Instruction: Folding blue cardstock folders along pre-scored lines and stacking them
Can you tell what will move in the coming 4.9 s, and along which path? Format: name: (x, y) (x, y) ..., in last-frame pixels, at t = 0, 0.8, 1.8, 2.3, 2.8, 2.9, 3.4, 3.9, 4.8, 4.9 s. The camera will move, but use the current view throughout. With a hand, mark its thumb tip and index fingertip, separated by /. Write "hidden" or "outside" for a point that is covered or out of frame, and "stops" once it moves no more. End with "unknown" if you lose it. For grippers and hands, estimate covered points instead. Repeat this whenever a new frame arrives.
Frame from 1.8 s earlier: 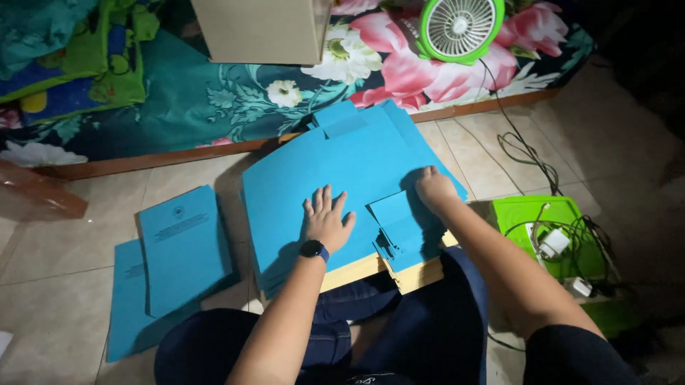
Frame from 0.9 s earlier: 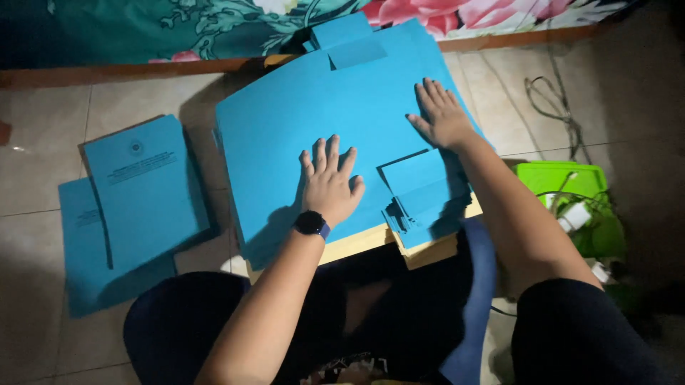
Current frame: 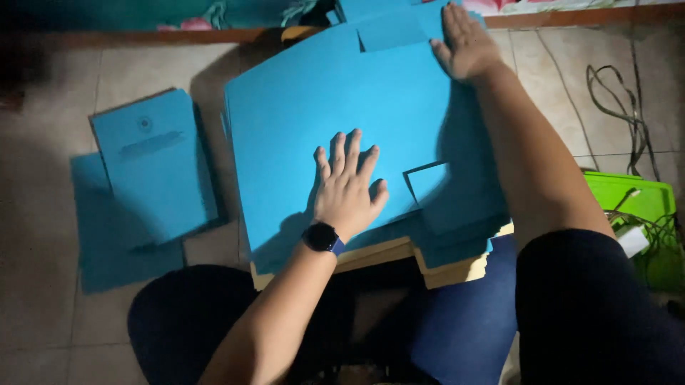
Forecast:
blue cardstock folder: (362, 134) (357, 143) (369, 144) (370, 138) (369, 137) (363, 143) (360, 144) (363, 142) (365, 147) (369, 143)
right hand: (433, 42)/(448, 8) (408, 206)/(415, 163) (366, 57)/(373, 21) (355, 37)/(367, 13) (402, 101)/(427, 66) (408, 136)/(432, 97) (436, 147)/(471, 104) (415, 49)/(441, 16) (409, 188)/(429, 153) (423, 176)/(452, 145)

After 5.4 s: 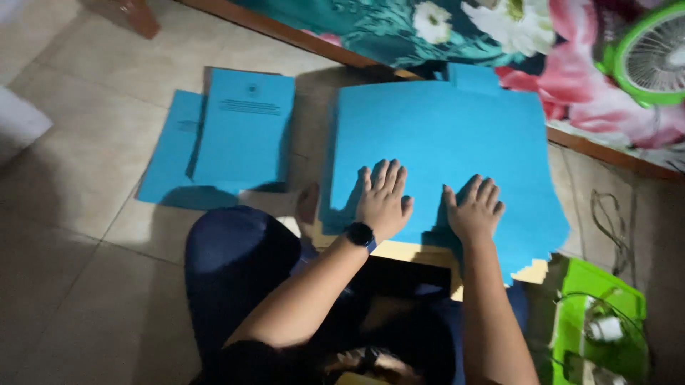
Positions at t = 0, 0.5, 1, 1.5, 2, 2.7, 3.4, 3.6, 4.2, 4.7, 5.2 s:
blue cardstock folder: (246, 126) (246, 126) (249, 129) (248, 126) (261, 72) (485, 144) (450, 173) (440, 170) (443, 173) (439, 172) (437, 168)
left hand: (409, 200)/(403, 169) (236, 144)/(230, 145) (215, 158)/(205, 167) (201, 154)/(194, 141) (185, 133)/(182, 119) (519, 236)/(499, 203) (342, 187)/(330, 189) (422, 187)/(419, 171) (451, 183)/(451, 161) stops
right hand: (445, 187)/(480, 178) (305, 193)/(327, 173) (278, 180)/(289, 174) (283, 177)/(304, 173) (341, 135)/(325, 124) (511, 212)/(521, 177) (547, 210)/(551, 188) (540, 210)/(546, 189) (513, 214)/(542, 190) (541, 214)/(547, 201) (521, 204)/(531, 183)

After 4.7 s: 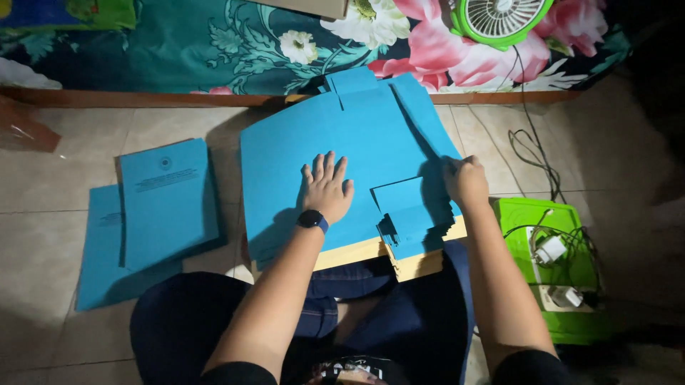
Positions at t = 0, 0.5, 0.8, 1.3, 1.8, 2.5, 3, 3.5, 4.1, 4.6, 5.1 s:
left hand: (349, 180)/(344, 159) (349, 179)/(346, 158) (355, 188)/(349, 162) (355, 185)/(346, 163) (352, 186)/(347, 164) (353, 187)/(344, 164) (353, 186)/(349, 164) (354, 193)/(350, 166) (358, 194)/(339, 163) (351, 189)/(337, 162) (346, 122)/(332, 105)
right hand: (446, 175)/(449, 161) (424, 172)/(427, 151) (401, 134)/(407, 112) (395, 149)/(401, 115) (406, 219)/(419, 158) (375, 188)/(394, 170) (364, 144)/(388, 127) (344, 106)/(346, 85) (345, 113)/(343, 90) (396, 162)/(413, 140) (408, 183)/(429, 157)

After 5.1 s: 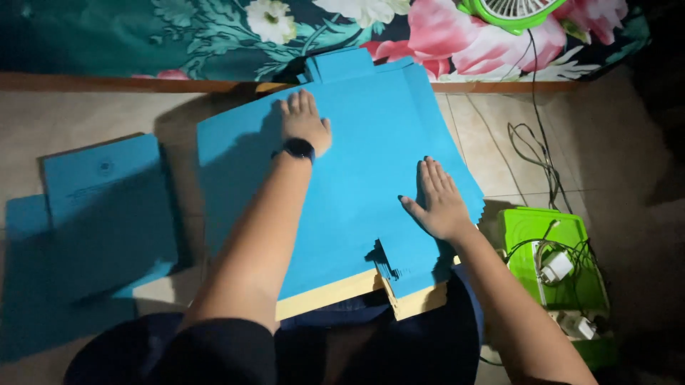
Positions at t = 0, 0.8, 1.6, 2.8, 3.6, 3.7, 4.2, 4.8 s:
blue cardstock folder: (332, 182) (333, 173) (311, 180) stops
blue cardstock folder: (112, 214) (112, 214) (112, 214) (97, 212) (74, 210) (32, 222) (272, 114) (387, 143)
left hand: (325, 117)/(309, 95) (333, 250)/(345, 221) (275, 262)/(279, 263) (86, 257)/(58, 271) (3, 268)/outside outside (219, 226)/(217, 218) (310, 184)/(313, 190)
right hand: (399, 196)/(423, 162) (404, 180)/(418, 157) (320, 225)/(349, 187) (144, 258)/(164, 246) (163, 249)/(176, 243) (146, 241)/(154, 239) (376, 184)/(381, 186) (449, 164)/(453, 156)

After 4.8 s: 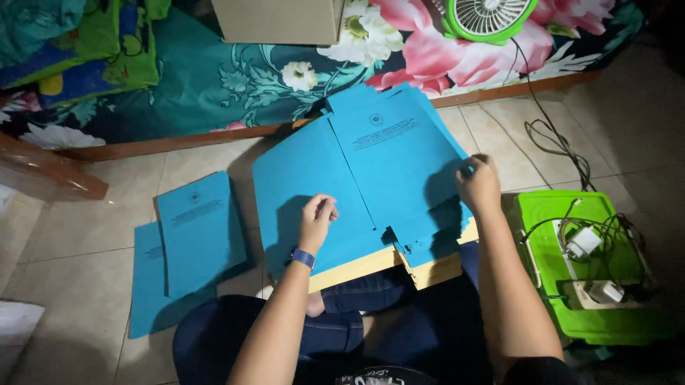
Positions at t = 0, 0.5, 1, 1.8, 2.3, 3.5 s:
blue cardstock folder: (396, 160) (358, 161) (357, 178) (357, 187) (352, 187) (352, 195)
left hand: (331, 201)/(335, 205) (293, 195)/(308, 196) (268, 218)/(256, 209) (356, 204)/(343, 183) (355, 206)/(341, 184) (354, 211)/(340, 187)
right hand: (458, 173)/(461, 165) (339, 204)/(342, 188) (348, 231)/(351, 202) (419, 206)/(438, 189) (433, 193)/(445, 177) (419, 182)/(425, 158)

